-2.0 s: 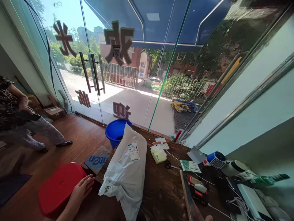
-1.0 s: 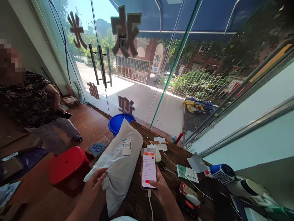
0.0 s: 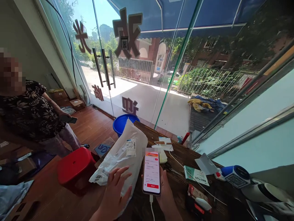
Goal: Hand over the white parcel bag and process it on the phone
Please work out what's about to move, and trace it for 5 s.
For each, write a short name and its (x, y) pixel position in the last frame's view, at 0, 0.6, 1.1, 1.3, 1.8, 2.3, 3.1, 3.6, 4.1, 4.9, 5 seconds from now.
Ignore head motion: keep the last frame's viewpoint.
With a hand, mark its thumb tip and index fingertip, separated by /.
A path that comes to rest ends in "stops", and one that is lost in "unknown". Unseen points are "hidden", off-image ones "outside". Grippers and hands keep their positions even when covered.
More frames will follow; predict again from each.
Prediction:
smartphone with charging cable: (152, 172) (148, 167) (145, 167) (145, 167) (145, 167) (143, 166) (145, 164) (145, 164) (146, 165) stops
left hand: (127, 184)/(130, 175) (144, 183)/(143, 177) (139, 177)/(141, 176) (140, 178)/(141, 176) (140, 177)/(142, 175) (140, 177)/(143, 175) (134, 172)/(137, 170) (133, 172)/(135, 171) (133, 171)/(136, 170) (132, 172)/(135, 171) (132, 173)/(136, 172)
right hand: (163, 168)/(153, 162) (159, 164)/(151, 160) (155, 163)/(147, 161) (154, 162)/(147, 161) (154, 163)/(148, 160) (154, 163)/(146, 159) (143, 176)/(149, 158) (144, 174)/(148, 159) stops

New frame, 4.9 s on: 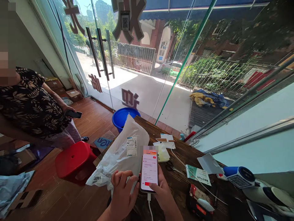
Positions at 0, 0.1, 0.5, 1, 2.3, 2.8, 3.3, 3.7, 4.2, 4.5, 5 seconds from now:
smartphone with charging cable: (150, 169) (150, 170) (151, 171) (151, 173) (159, 171) (162, 181) (165, 192) (167, 202) (165, 197) (164, 195) (163, 194)
white plastic parcel bag: (123, 158) (123, 158) (123, 158) (123, 158) (123, 158) (123, 158) (113, 169) (104, 117) stops
left hand: (134, 181)/(138, 179) (134, 182)/(138, 180) (136, 182)/(140, 178) (145, 180)/(147, 176) (123, 170)/(124, 162) unknown
right hand: (149, 182)/(153, 161) (149, 183)/(153, 161) (152, 186)/(154, 159) (165, 174)/(154, 161) (159, 153)/(154, 150) unknown

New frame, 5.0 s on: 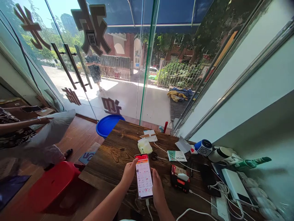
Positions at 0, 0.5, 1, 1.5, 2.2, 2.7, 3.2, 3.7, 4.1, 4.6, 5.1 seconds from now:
left hand: (139, 157)/(141, 168) (141, 169)/(144, 163) (142, 185)/(139, 161) (138, 181)/(140, 162) (137, 182)/(138, 162) (140, 183)/(138, 161) (138, 182)/(140, 163) (138, 175)/(141, 163) (138, 177)/(143, 163) (137, 175)/(141, 163) (138, 179)/(143, 165)
right hand: (154, 169)/(147, 169) (155, 166)/(147, 166) (147, 172)/(145, 164) (148, 174)/(145, 166) (147, 171)/(144, 168) (145, 180)/(144, 164) (143, 176)/(143, 165) (146, 167)/(143, 165) (152, 163)/(145, 168) (148, 168)/(144, 169) unknown

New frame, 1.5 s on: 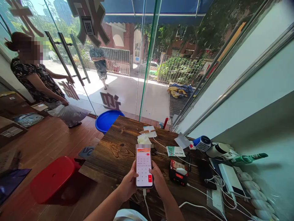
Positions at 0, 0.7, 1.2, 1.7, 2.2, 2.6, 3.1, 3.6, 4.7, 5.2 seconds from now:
right hand: (148, 170)/(145, 162) (148, 167)/(144, 163) (145, 176)/(144, 160) (143, 172)/(143, 160) (146, 163)/(143, 161) (152, 159)/(145, 163) (149, 163)/(144, 165) unknown

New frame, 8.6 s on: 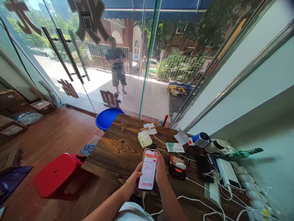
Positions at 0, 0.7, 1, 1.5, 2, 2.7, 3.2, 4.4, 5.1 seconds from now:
smartphone with charging cable: (148, 169) (146, 169) (144, 166) (142, 165) (142, 165) (141, 165) (141, 166) (143, 166) (141, 163)
left hand: (143, 174)/(146, 162) (141, 172)/(146, 162) (138, 170)/(140, 156) (140, 176)/(137, 155) (138, 176)/(136, 156) (138, 176)/(137, 157) (138, 177)/(137, 159) (138, 169)/(140, 157) (136, 165)/(138, 153)
right hand: (153, 151)/(151, 152) (151, 151)/(149, 153) (146, 163)/(143, 156) (143, 174)/(141, 158) (147, 173)/(141, 158) (140, 176)/(140, 158) (145, 174)/(141, 157) (147, 153)/(143, 158) (145, 165)/(141, 161)

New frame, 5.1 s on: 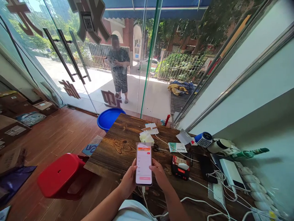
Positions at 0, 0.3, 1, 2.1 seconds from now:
right hand: (148, 166)/(143, 161) (147, 171)/(142, 160) (153, 154)/(147, 147) (143, 162)/(153, 147)

